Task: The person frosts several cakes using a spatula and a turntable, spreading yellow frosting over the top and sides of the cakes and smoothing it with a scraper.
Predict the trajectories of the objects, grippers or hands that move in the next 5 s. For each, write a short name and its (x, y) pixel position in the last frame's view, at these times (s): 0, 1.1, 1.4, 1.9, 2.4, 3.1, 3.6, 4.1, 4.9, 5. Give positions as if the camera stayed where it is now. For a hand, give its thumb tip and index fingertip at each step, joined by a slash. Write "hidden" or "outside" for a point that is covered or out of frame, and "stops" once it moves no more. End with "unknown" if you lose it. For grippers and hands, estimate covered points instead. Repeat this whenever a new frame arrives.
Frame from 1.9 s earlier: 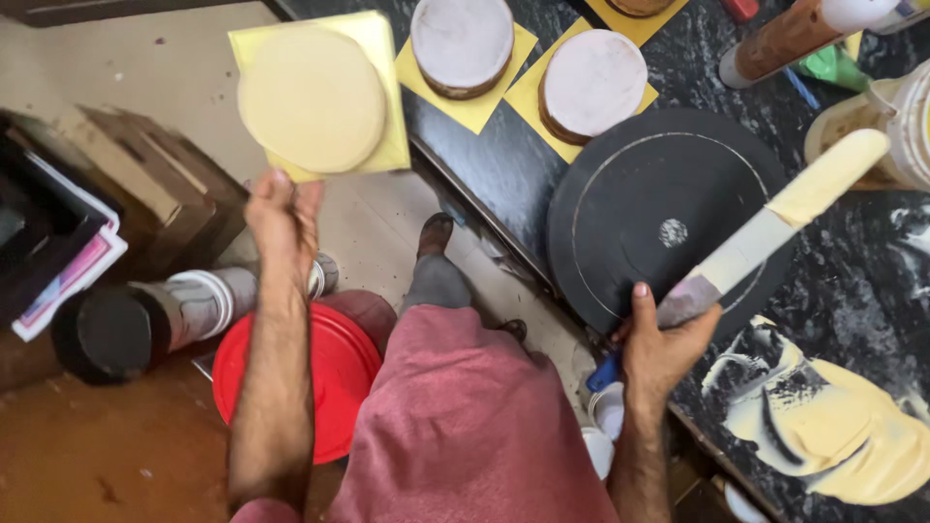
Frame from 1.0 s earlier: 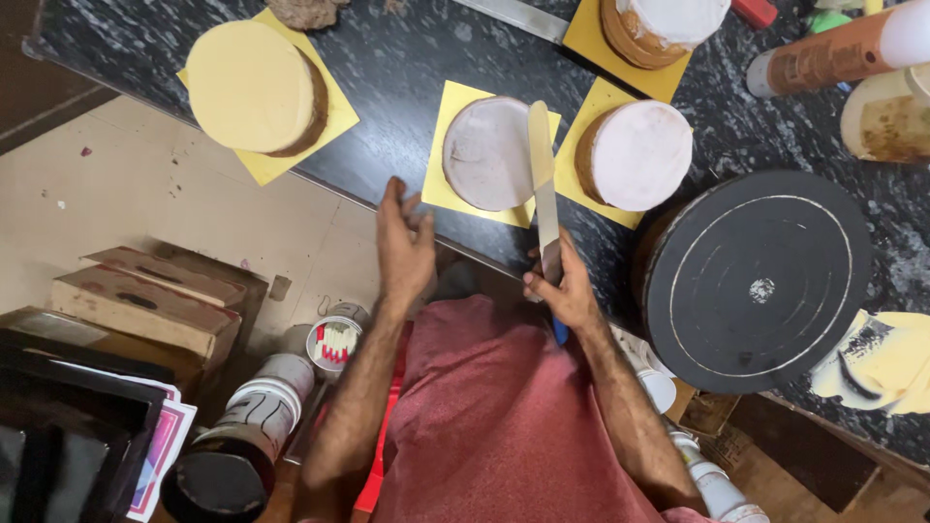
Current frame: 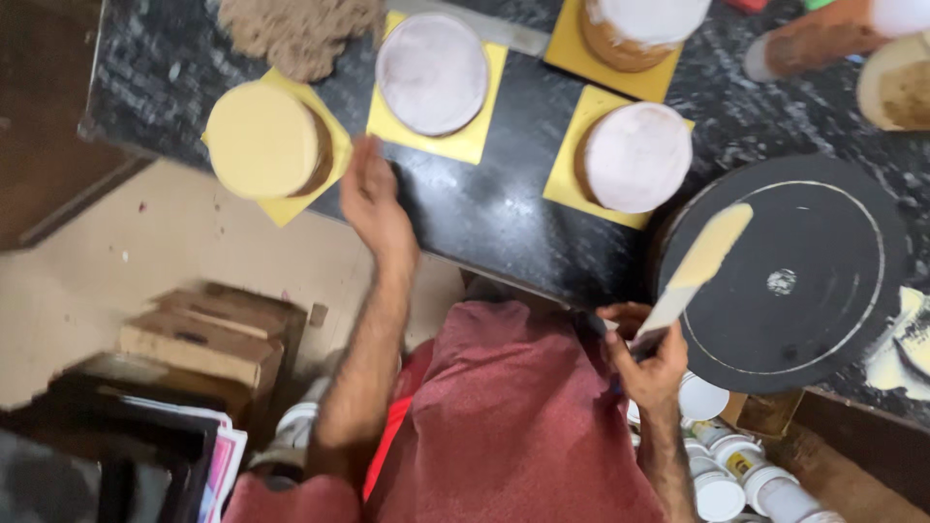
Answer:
round layer cake on yellow board: (639, 26) (793, 230) (799, 309) (835, 333) (847, 350) (847, 350) (845, 341) (851, 333) (830, 315) (831, 313)
blue-handled spatula: (676, 298) (924, 473) outside (893, 422) (887, 436) (926, 422) (904, 431) (869, 426) (913, 422) (889, 415)
black cake turntable: (782, 279) (782, 279) (782, 279) (782, 279) (782, 279) (810, 345) (815, 347) (808, 337) (798, 324) (800, 322)
left hand: (391, 167)/(374, 143) (682, 259)/(682, 250) (691, 344)/(696, 336) (718, 366)/(700, 347) (678, 334)/(665, 314) (699, 332)/(676, 313) (697, 357)/(677, 336) (726, 402)/(680, 356) (739, 445)/(720, 390) (733, 438)/(712, 383)
right hand: (612, 330)/(630, 309) (913, 477)/(898, 469) outside (871, 455)/(900, 439) (886, 457)/(886, 428) (916, 470)/(927, 438) (893, 492)/(908, 465) (855, 491)/(868, 465) (890, 474)/(916, 449) (866, 478)/(891, 454)

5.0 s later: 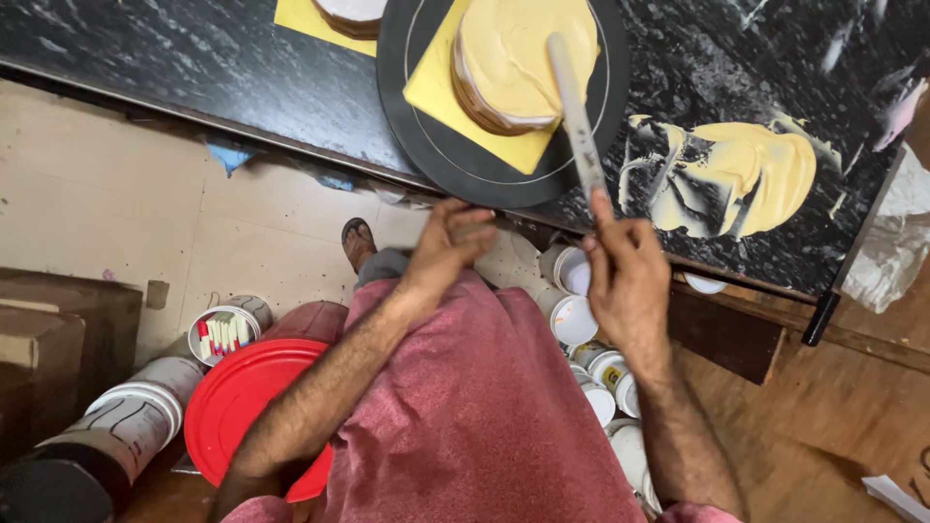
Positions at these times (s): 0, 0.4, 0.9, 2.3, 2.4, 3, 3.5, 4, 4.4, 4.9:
round layer cake on yellow board: (523, 61) (520, 71) (536, 60) (443, 67) (443, 67) (547, 75) (516, 81) (487, 78) (480, 112) (538, 110)
blue-handled spatula: (584, 153) (610, 157) (576, 162) (761, 250) (739, 249) (683, 258) (617, 232) (754, 259) (740, 255) (752, 268)
black cake turntable: (501, 81) (500, 90) (502, 83) (455, 69) (455, 69) (529, 82) (497, 87) (481, 85) (470, 125) (533, 123)
left hand: (483, 244)/(466, 199) (405, 86)/(399, 84) (440, 192)/(417, 149) (412, 164)/(371, 138) (406, 172)/(365, 148) (461, 156)/(413, 141) (364, 125)/(406, 112) (377, 82)/(405, 67) (348, 98)/(378, 88) (468, 201)/(477, 201)
right hand: (585, 236)/(591, 194) (604, 231)/(612, 188) (582, 251)/(587, 204) (752, 293)/(771, 267) (732, 278)/(748, 257) (682, 275)/(682, 257) (608, 267)/(615, 245) (730, 298)/(734, 280) (749, 298)/(753, 273) (720, 321)/(738, 304)

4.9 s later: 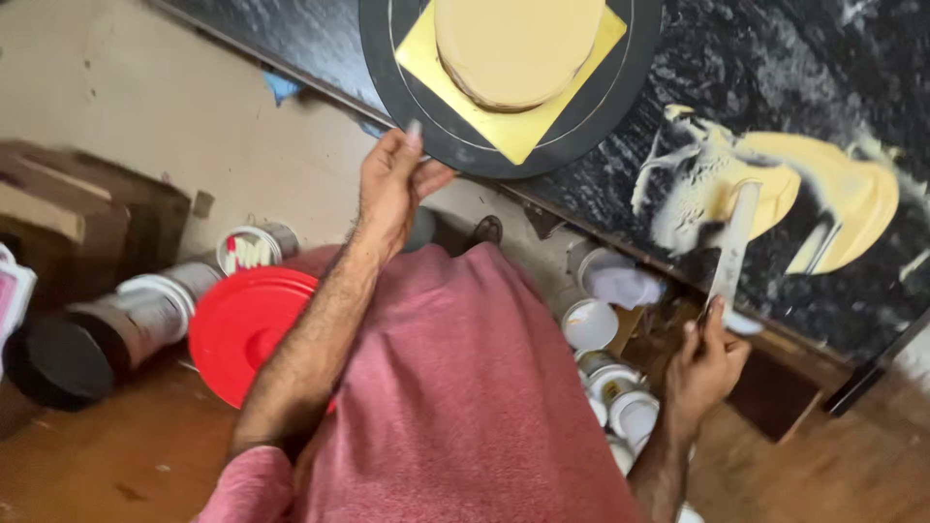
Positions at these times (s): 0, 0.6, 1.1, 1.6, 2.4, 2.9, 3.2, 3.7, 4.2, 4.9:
round layer cake on yellow board: (516, 46) (428, 16) outside outside (500, 29) (543, 29) (555, 44) (585, 62) (560, 53) (556, 42)
blue-handled spatula: (728, 269) (683, 233) (740, 239) (765, 116) (625, 104) (686, 114) (758, 72) outside outside (484, 39)
black cake turntable: (509, 61) (431, 39) (489, 31) (487, 4) (479, 38) (506, 40) (509, 41) (549, 35) (538, 31) (537, 22)
left hand: (417, 134)/(432, 138) (373, 102)/(380, 93) (343, 83)/(349, 72) (444, 124)/(356, 11) (479, 124)/outside (478, 145)/(380, 11) (438, 121)/(389, 93) (451, 126)/(440, 106) (433, 96)/(412, 94) (437, 15)/outside
right hand: (680, 320)/(704, 306) (675, 289)/(685, 259) (734, 303)/(742, 266) (752, 204)/(758, 183) (571, 121)/(647, 83) (653, 141)/(684, 113) (781, 136)/(776, 101) outside outside (507, 35)/(476, 32)

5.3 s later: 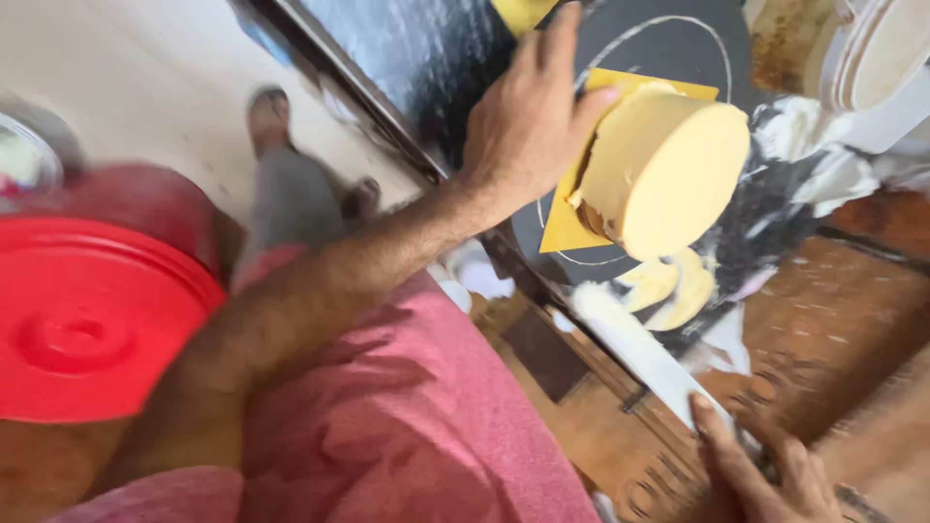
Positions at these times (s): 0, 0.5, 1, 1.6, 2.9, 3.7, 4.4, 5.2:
round layer cake on yellow board: (663, 171) (554, 122) (525, 100) (647, 144) (714, 184) (736, 217) (632, 202) (645, 222)
blue-handled spatula: (671, 381) (681, 336) (635, 328) (693, 386) (769, 207) (752, 345) (706, 480) (713, 395)
black cake turntable: (632, 145) (547, 135) (526, 119) (606, 151) (681, 152) (691, 192) (615, 219) (641, 238)
left hand: (621, 84)/outside (537, 80)/(521, 37) (455, 46)/(440, 31) (537, 206)/(485, 146) (592, 212)/(578, 179) (670, 125)/(659, 74) (585, 221)/(582, 186) (559, 288)/(579, 236)
right hand: (707, 436)/(691, 398) (668, 358)/(685, 347) (625, 360)/(641, 338) (694, 414)/(687, 385) (919, 265)/(813, 226) (842, 396)/(810, 354) (682, 496)/(683, 481) (682, 411)/(705, 403)

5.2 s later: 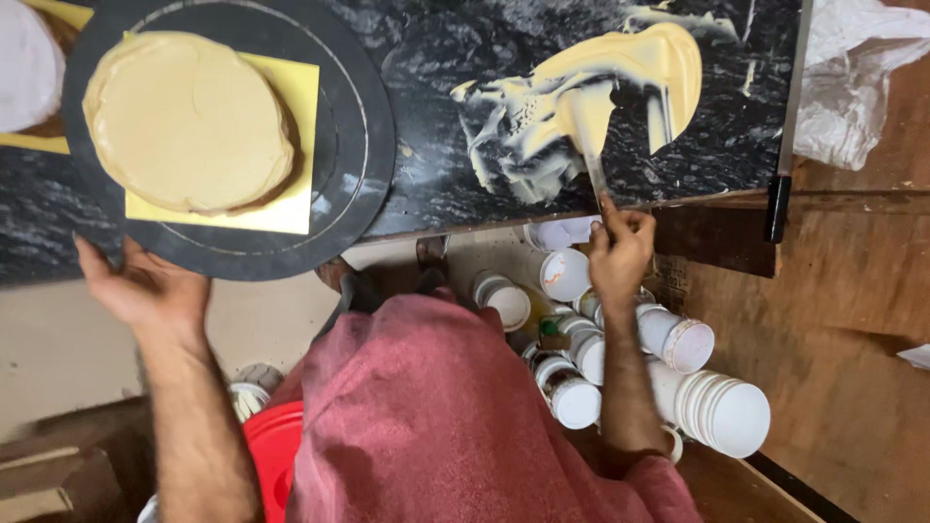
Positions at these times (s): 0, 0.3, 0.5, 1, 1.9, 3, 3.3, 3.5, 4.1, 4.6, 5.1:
round layer cake on yellow board: (190, 123) (190, 133) (182, 138) (255, 93) (310, 36) (343, 87) (402, 85) (438, 90) (299, 102) (333, 108) (333, 108)
blue-handled spatula: (597, 177) (547, 198) (604, 167) (559, 223) (202, 57) (308, 142) (416, 226) (828, 219) (810, 167) (605, 199) (661, 190)
black cake turntable: (230, 134) (228, 148) (224, 149) (262, 128) (284, 64) (330, 101) (378, 101) (408, 102) (302, 126) (328, 123) (328, 123)
left hand: (76, 240)/(143, 184) (232, 253)/(229, 224) (209, 237)/(202, 208) (197, 217)/(175, 196) (254, 165)/(247, 158) (236, 115)/(219, 121) (245, 73)/(206, 64) (307, 147)/(220, 127) (306, 237)/(230, 220) (304, 230)/(234, 219) (311, 223)/(257, 199)
right hand: (586, 221)/(593, 193) (561, 225)/(551, 200) (634, 221)/(620, 188) (575, 261)/(571, 224) outside/(163, 39) (290, 118)/(285, 133) (468, 266)/(412, 236) (721, 316)/(670, 251) (798, 238)/(814, 203) (612, 246)/(631, 215) (644, 220)/(664, 231)

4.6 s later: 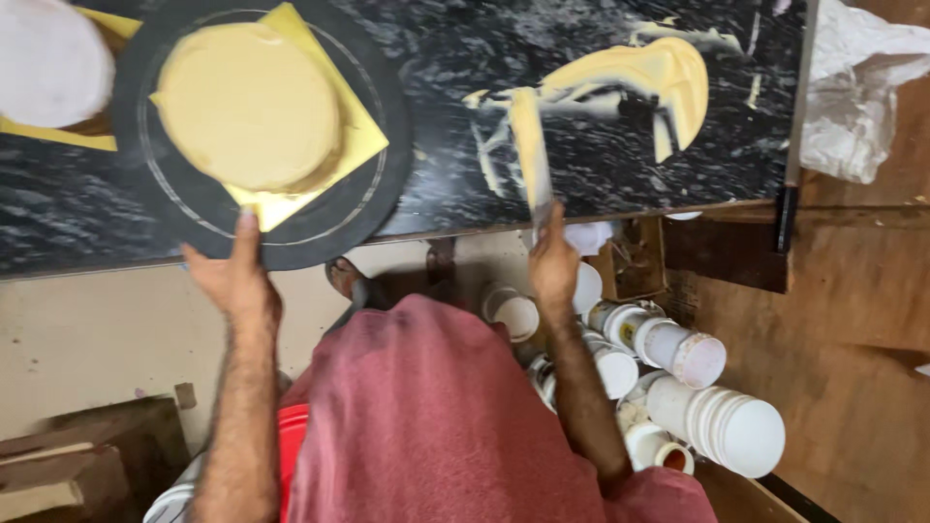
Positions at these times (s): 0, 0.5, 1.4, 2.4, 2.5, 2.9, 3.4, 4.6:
round layer cake on yellow board: (250, 109) (250, 109) (209, 124) (312, 91) (322, 84) (322, 77) (350, 95) (367, 96)
blue-handled spatula: (536, 182) (588, 170) (624, 172) (288, 43) (287, 23) (278, 60) (298, 111) (298, 98)
black cake turntable: (262, 125) (262, 125) (229, 143) (294, 99) (300, 87) (298, 75) (328, 93) (339, 87)
left hand: (244, 216)/(186, 210) (246, 208)/(200, 190) (226, 200)/(172, 196) (265, 177)/(216, 169) (273, 170)/(237, 160) (280, 167)/(241, 157) (274, 132)/(238, 121) (311, 176)/(298, 169)
right hand: (546, 225)/(561, 195) (575, 199)/(596, 209) (644, 226)/(641, 197) (301, 4)/(257, 4) outside outside/(238, 25) (276, 62)/(268, 83) (276, 52)/(266, 61)

